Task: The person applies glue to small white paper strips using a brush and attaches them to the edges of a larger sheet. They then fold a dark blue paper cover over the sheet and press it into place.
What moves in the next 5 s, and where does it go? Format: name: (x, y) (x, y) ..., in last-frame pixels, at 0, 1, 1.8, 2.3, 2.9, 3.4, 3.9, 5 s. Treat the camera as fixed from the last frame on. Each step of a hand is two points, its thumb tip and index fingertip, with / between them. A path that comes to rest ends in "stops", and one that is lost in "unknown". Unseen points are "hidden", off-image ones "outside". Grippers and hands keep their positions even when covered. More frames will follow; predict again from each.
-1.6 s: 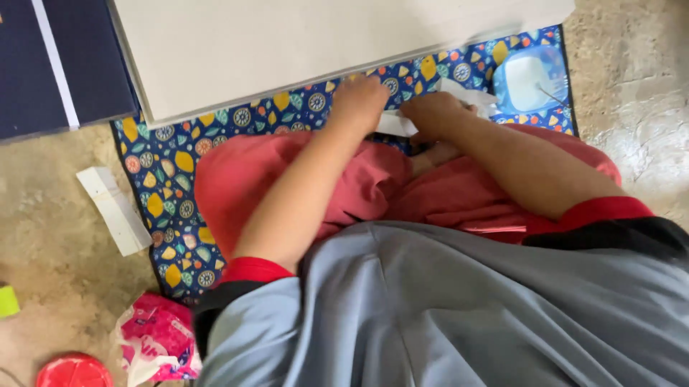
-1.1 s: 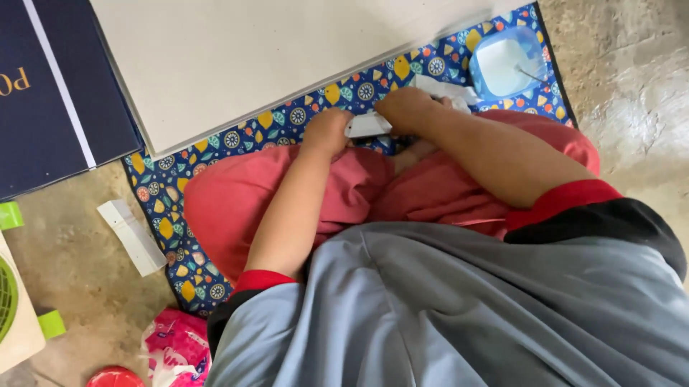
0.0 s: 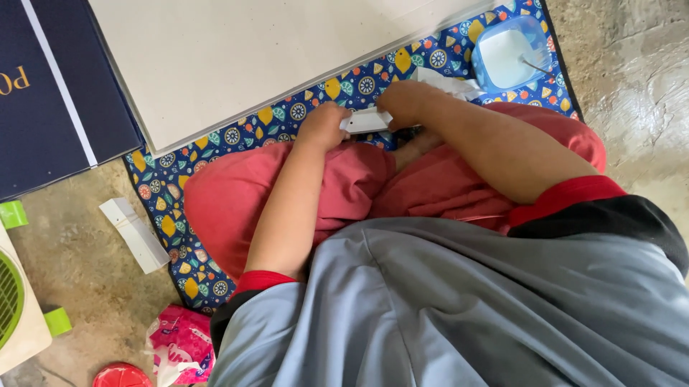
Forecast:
white paper strip with two holes: (371, 119) (371, 118) (408, 71) (485, 48) (484, 10) (467, 24) (492, 30) (454, 35)
thin glue brush: (534, 66) (534, 66) (534, 66) (534, 66) (533, 45) (524, 44) (528, 47) (532, 42)
stack of white paper strips: (374, 124) (380, 126) (379, 108) stops
crumpled white tissue: (449, 85) (449, 85) (449, 85) (449, 85) (449, 85) (449, 85) (449, 85) (447, 68)
left hand: (348, 136)/(349, 114) (345, 138)/(344, 114) (382, 97)/(378, 78) (451, 68)/(448, 60) (454, 38)/(443, 40) (441, 50)/(432, 54) (460, 47)/(456, 52) (442, 79)/(433, 77)
right hand: (391, 127)/(381, 110) (388, 121)/(383, 111) (455, 44)/(451, 25) (549, 92)/(568, 69) (543, 47)/(547, 45) (547, 37)/(544, 44) (555, 33)/(551, 50) (563, 28)/(556, 43)

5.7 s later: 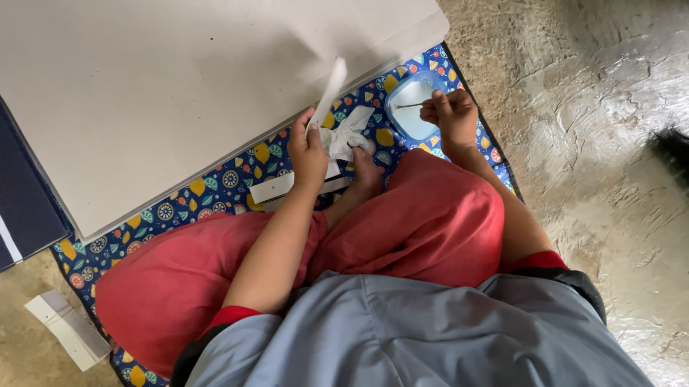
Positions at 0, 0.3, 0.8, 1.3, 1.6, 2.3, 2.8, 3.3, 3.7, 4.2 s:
white paper strip with two holes: (327, 96) (347, 99) (382, 114) (363, 131) (368, 129) (357, 133) (364, 134) (366, 139) (368, 140) (360, 141)
thin glue brush: (415, 105) (441, 79) (392, 145) (394, 166) (402, 169) (409, 166) (425, 161) (394, 193) (381, 217) (365, 244)
left hand: (312, 123)/(313, 110) (313, 120)/(319, 100) (322, 147)/(340, 116) (308, 153)/(329, 123) (305, 157)/(328, 125) (290, 164)/(319, 122) (300, 171)/(319, 123) (315, 180)/(324, 117) (318, 184)/(327, 122) (310, 183)/(319, 123)
right hand: (438, 90)/(441, 101) (487, 65)/(490, 78) (449, 109)/(466, 116) (451, 126)/(466, 138) (466, 118)/(482, 131) (485, 113)/(495, 129) (513, 104)/(523, 123) (466, 127)/(478, 144) (452, 142)/(467, 157) (431, 167)/(448, 179)

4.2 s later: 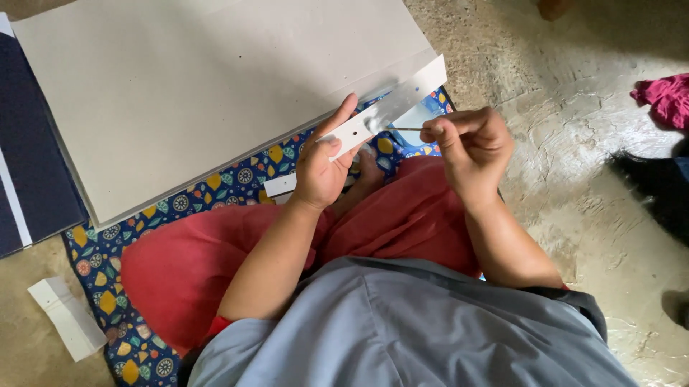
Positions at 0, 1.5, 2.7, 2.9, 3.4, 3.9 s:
white paper strip with two holes: (382, 112) (364, 114) (345, 102) (340, 99) (335, 101) (335, 71)
thin glue brush: (399, 128) (454, 109) (404, 142) stops
left hand: (340, 144)/(352, 98) (323, 140)/(332, 98) (316, 154)/(285, 111) (306, 138)/(284, 106) (300, 131)/(286, 105) (316, 118)/(300, 105)
right hand: (438, 121)/(450, 133) (479, 99)/(484, 109) (406, 72)/(405, 64) (403, 71)/(401, 66) (389, 102)/(394, 58) (358, 113)/(358, 103)

